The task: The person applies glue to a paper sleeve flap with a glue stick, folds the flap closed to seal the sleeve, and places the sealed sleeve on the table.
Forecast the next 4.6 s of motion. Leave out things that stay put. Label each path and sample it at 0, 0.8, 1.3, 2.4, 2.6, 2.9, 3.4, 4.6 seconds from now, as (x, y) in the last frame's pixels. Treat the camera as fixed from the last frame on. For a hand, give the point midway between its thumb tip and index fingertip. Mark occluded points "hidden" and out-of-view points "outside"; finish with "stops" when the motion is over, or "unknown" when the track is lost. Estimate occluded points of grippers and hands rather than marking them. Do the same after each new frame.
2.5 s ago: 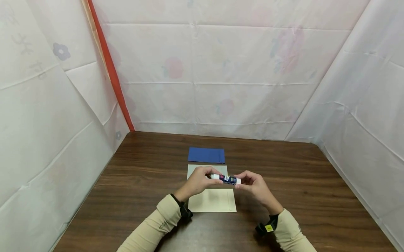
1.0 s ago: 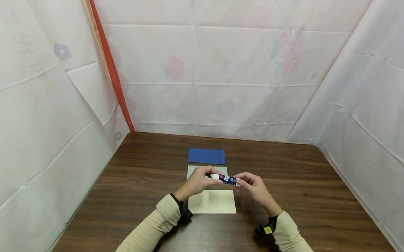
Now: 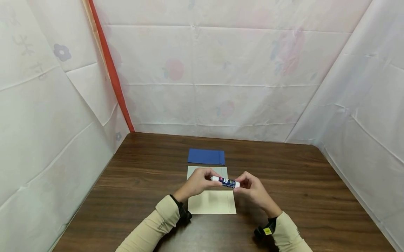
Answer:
right hand: (230, 187) (232, 185) (231, 185) (231, 185) (232, 185) (232, 186) (227, 187) (221, 185)

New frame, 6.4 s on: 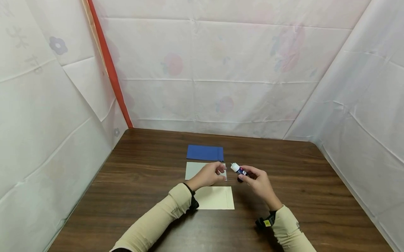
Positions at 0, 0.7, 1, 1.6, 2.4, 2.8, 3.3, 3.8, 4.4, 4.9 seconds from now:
dark blue glue stick cap: (240, 180) (240, 180) hidden hidden hidden (231, 171) (230, 171) (229, 172) (225, 172) (222, 173)
left hand: (221, 175) (231, 178) (236, 181) (240, 182) (236, 181) (234, 176) (229, 173) (227, 174) (224, 174) (222, 175)

